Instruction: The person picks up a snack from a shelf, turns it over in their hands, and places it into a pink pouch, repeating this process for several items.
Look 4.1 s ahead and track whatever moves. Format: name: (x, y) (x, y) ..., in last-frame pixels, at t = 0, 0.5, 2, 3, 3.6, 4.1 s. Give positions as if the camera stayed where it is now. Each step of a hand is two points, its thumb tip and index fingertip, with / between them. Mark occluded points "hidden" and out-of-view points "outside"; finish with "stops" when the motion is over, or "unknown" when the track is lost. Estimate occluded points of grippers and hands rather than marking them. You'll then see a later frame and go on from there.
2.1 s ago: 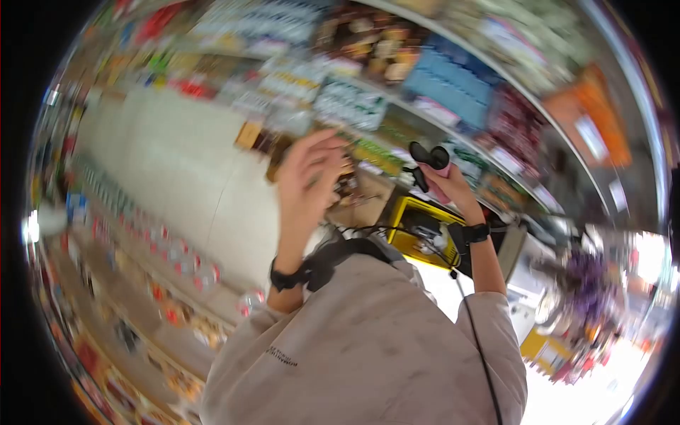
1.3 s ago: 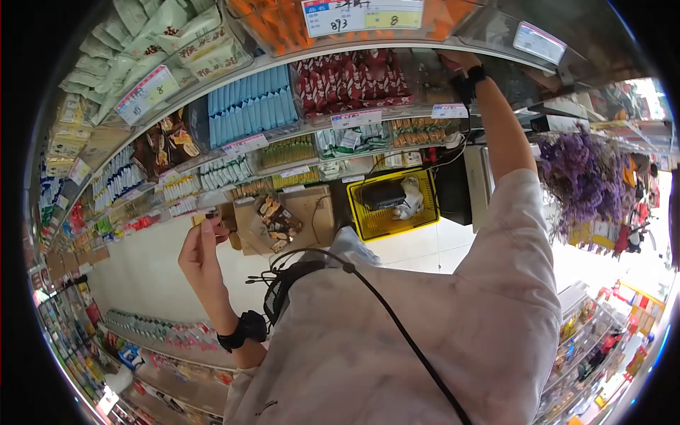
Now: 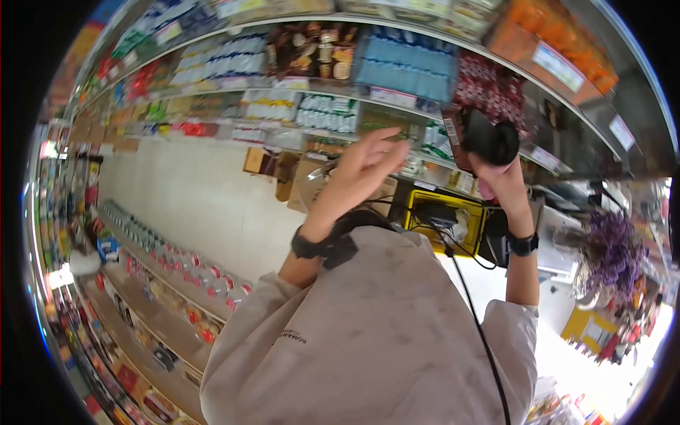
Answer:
pink and black cloth: (491, 149) (429, 129) (444, 140) (344, 177) (417, 159) (562, 137)
brown snack packet: (455, 136) (375, 134) (365, 142) (235, 198) hidden hidden
left hand: (401, 149)/(400, 134) (354, 135)/(356, 105) (336, 151)/(343, 122) (216, 206)/(217, 193) (268, 164)/(270, 145) (380, 130)/(374, 115)
right hand: (469, 164)/(475, 142) (418, 124)/(419, 110) (436, 134)/(431, 112) (331, 179)/(343, 180) (410, 159)/(418, 166) (558, 124)/(560, 127)

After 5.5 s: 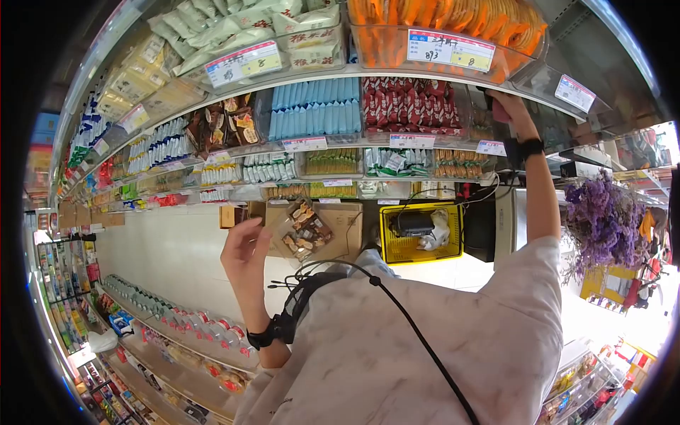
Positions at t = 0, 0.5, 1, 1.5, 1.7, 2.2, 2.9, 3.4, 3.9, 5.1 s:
pink and black cloth: (497, 107) (337, 204) (240, 237) (279, 208) (267, 226) (210, 233) (190, 250) (209, 242) (267, 230) (500, 108)
brown snack packet: hidden (302, 195) (245, 254) (243, 241) (236, 228) (214, 254) (191, 264) (191, 273) (258, 241) hidden
left hand: (267, 232)/(259, 222) (280, 238)/(279, 204) (244, 241)/(251, 229) (244, 250)/(235, 225) (235, 235)/(214, 224) (228, 263)/(213, 237) (179, 272)/(187, 248) (187, 277)/(184, 260) (191, 293)/(190, 283) (303, 202)/(304, 191)
right hand: (490, 90)/(491, 88) (320, 230)/(327, 206) (251, 240)/(226, 222) (262, 194)/(261, 179) (253, 220)/(260, 210) (209, 253)/(217, 225) (180, 252)/(190, 245) (200, 242)/(207, 234) (258, 237)/(268, 230) (491, 96)/(494, 90)

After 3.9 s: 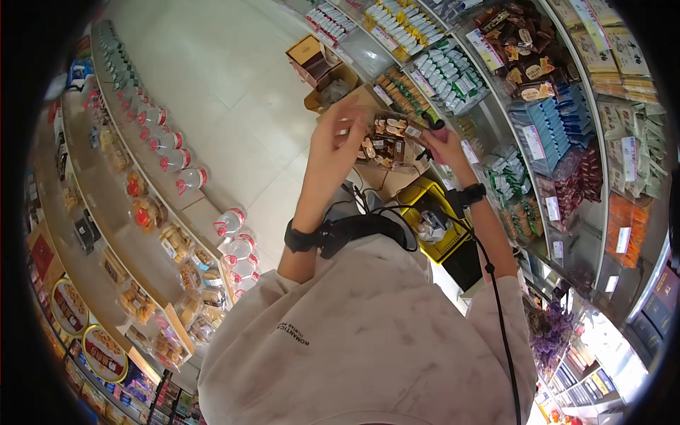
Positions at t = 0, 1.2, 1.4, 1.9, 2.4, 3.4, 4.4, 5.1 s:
pink and black cloth: (435, 136) (569, 232) (570, 234) (573, 240) (572, 261) (565, 225) (566, 203) (563, 190)
brown snack packet: hidden hidden hidden hidden (571, 242) (539, 200) (544, 189) (540, 192)
left hand: (364, 117)/(359, 100) (546, 200)/(542, 189) (547, 198)/(543, 186) (540, 201)/(539, 192) (536, 215)/(543, 193) (537, 191)/(530, 171) (536, 199)/(549, 170) (537, 205)/(547, 182)
right hand: (423, 132)/(427, 133) (574, 224)/(576, 222) (572, 221)/(575, 220) (583, 232)/(584, 231) (573, 258)/(568, 252) (558, 224)/(556, 213) (561, 202)/(557, 190) (563, 204)/(561, 178)

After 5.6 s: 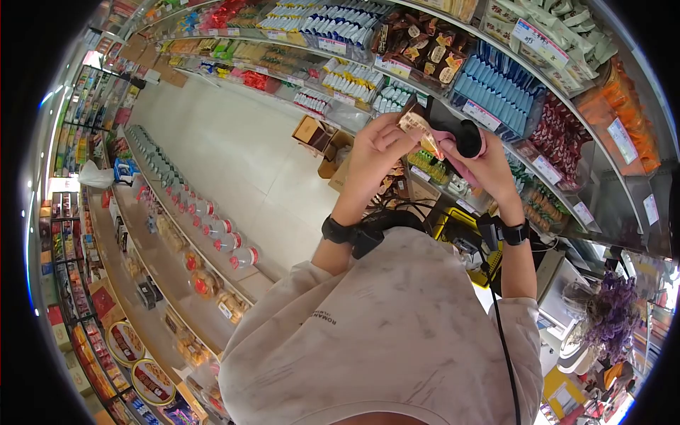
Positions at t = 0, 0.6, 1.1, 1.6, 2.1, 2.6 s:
pink and black cloth: (459, 145) (451, 131) (399, 146) (364, 165) (401, 174) (389, 186)
brown snack packet: (420, 129) (409, 129) (377, 138) (347, 161) (388, 180) (376, 182)
left hand: (417, 133)/(417, 119) (404, 139)/(398, 123) (377, 156)/(363, 149) (354, 181)/(341, 175) (310, 182)/(305, 173) (310, 180)/(307, 171)
right hand: (450, 141)/(450, 135) (439, 125)/(439, 119) (399, 127)/(394, 124) (350, 168)/(355, 167) (394, 171)/(396, 177) (384, 185)/(388, 186)

